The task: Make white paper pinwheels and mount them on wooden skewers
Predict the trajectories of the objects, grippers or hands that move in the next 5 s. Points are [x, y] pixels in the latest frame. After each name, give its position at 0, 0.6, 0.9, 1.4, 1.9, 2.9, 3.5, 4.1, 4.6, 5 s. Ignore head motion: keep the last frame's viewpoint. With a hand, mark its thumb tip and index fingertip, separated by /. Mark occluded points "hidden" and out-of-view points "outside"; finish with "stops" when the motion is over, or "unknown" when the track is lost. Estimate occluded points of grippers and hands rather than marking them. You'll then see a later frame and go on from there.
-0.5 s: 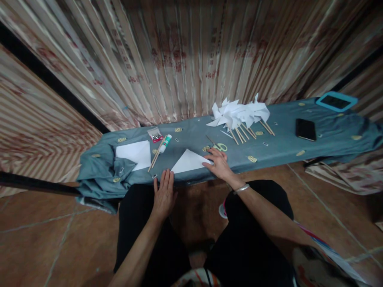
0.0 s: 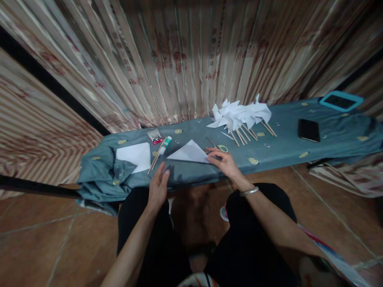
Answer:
creased white paper square: [190, 154] [193, 153] [198, 153] [202, 151] [197, 156] [180, 134] [183, 135] [170, 131] [177, 132] [178, 133]
green-handled scissors: [217, 147] [217, 147] [217, 147] [217, 147] [217, 147] [211, 148] [198, 155] [201, 161] stops
left hand: [168, 171]/[164, 163] [182, 155]/[177, 152] [186, 153]/[182, 151] [193, 157]/[184, 148] [190, 150]/[186, 148] [172, 139]/[169, 137] [176, 139]/[172, 137] [162, 138]/[160, 136] [170, 139]/[166, 137] [171, 139]/[168, 138]
right hand: [206, 158]/[206, 159] [209, 153]/[209, 153] [212, 150]/[212, 151] [213, 150]/[213, 144] [210, 152]/[209, 145] [212, 150]/[212, 149] [200, 160]/[197, 157] [202, 167]/[196, 165] [200, 168]/[195, 164] [199, 168]/[194, 164]

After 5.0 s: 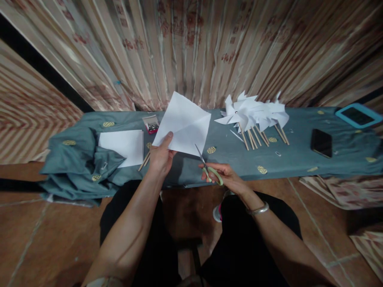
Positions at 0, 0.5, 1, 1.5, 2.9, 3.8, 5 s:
creased white paper square: [184, 125] [183, 125] [184, 126] [183, 127] [193, 132] [193, 133] [206, 161]
green-handled scissors: [206, 165] [205, 164] [206, 164] [206, 164] [208, 163] [208, 162] [241, 153]
left hand: [174, 132]/[170, 130] [175, 133]/[170, 131] [174, 133]/[170, 130] [174, 133]/[171, 130] [183, 138]/[178, 135] [182, 139]/[178, 135] [198, 151]/[194, 150]
right hand: [207, 175]/[198, 167] [206, 176]/[198, 167] [206, 178]/[198, 167] [206, 176]/[199, 168] [205, 172]/[202, 167] [205, 170]/[204, 169] [226, 163]/[226, 154]

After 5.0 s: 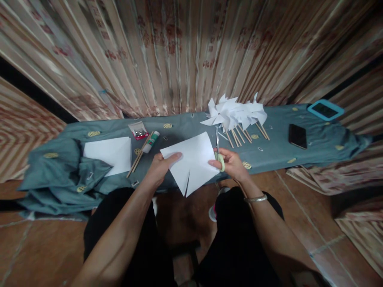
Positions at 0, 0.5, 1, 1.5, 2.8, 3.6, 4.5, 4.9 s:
creased white paper square: [191, 162] [185, 145] [167, 133] [171, 135] [172, 137] [172, 136] [177, 138] [178, 139]
green-handled scissors: [218, 151] [208, 145] [198, 171] [190, 176] [189, 174] [190, 173] stops
left hand: [181, 153]/[180, 152] [196, 157]/[190, 150] [173, 145]/[169, 142] [177, 146]/[173, 142] [178, 147]/[174, 143] [177, 149]/[173, 145] [181, 152]/[177, 148] [182, 153]/[179, 150]
right hand: [209, 163]/[210, 154] [196, 153]/[202, 146] [191, 180]/[190, 173] [184, 186]/[182, 184] [183, 187]/[184, 182] [183, 184]/[184, 180] [183, 181]/[184, 178] [182, 180]/[183, 176]

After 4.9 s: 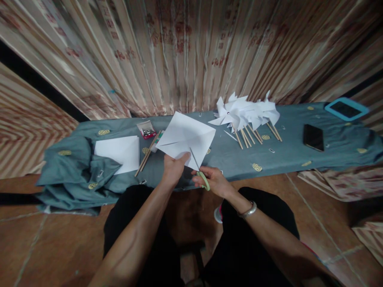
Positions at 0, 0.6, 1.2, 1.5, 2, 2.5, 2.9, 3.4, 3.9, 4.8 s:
creased white paper square: [187, 138] [188, 139] [189, 140] [188, 140] [175, 135] [199, 157] [202, 156] [190, 137] [171, 130] [176, 130]
green-handled scissors: [200, 171] [200, 170] [200, 170] [200, 170] [204, 173] [234, 146] [226, 148] [218, 141] [204, 162] [201, 170]
left hand: [191, 153]/[187, 150] [191, 154]/[187, 151] [192, 154]/[188, 151] [192, 154]/[187, 151] [180, 149]/[174, 143] [190, 167]/[189, 167] [194, 161]/[193, 159] [196, 151]/[190, 147] [178, 146]/[171, 138] [182, 148]/[175, 138]
right hand: [191, 181]/[191, 176] [191, 179]/[190, 176] [191, 178]/[193, 180] [190, 178]/[192, 179] [198, 184]/[199, 182] [225, 150]/[222, 148] [214, 156]/[217, 149] [205, 143]/[209, 142] [200, 167]/[194, 162] [196, 179]/[191, 176]

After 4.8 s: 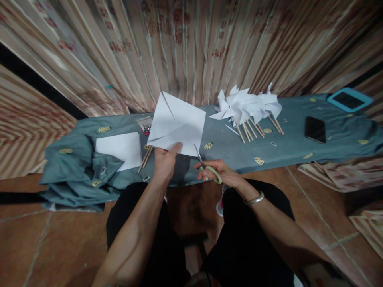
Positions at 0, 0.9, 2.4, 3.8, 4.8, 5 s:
creased white paper square: [178, 125] [174, 127] [178, 131] [180, 132] [179, 134] [175, 132]
left hand: [185, 143]/[177, 133] [180, 145]/[174, 136] [184, 147]/[179, 141] [186, 150]/[181, 144] [187, 150]/[183, 144] [183, 148]/[177, 140]
right hand: [200, 173]/[194, 171] [196, 176]/[191, 171] [193, 174]/[191, 169] [192, 175]/[194, 171] [192, 173]/[194, 170] [192, 177]/[192, 172]

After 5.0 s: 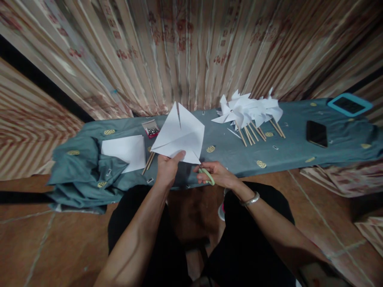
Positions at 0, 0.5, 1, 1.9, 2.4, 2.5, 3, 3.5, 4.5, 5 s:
creased white paper square: [180, 136] [190, 149] [197, 152] [169, 137] [180, 140] [180, 140] [180, 141] [178, 142] [162, 135] [184, 110]
green-handled scissors: [201, 168] [245, 148] [224, 146] [202, 173] [204, 177] [204, 177] [203, 177] [202, 176] [188, 171] [198, 152]
left hand: [188, 151]/[181, 143] [190, 163]/[185, 152] [186, 153]/[190, 154] [175, 150]/[166, 139] [183, 154]/[177, 142] [183, 154]/[177, 143] [183, 154]/[173, 141] [181, 153]/[174, 143] [168, 145]/[162, 140] [185, 123]/[179, 119]
right hand: [196, 180]/[195, 175] [234, 151]/[232, 152] [211, 153]/[216, 148] [197, 185]/[193, 178] [198, 188]/[194, 182] [198, 187]/[194, 182] [197, 188]/[194, 183] [197, 188]/[194, 183] [183, 181]/[181, 179] [191, 157]/[189, 159]

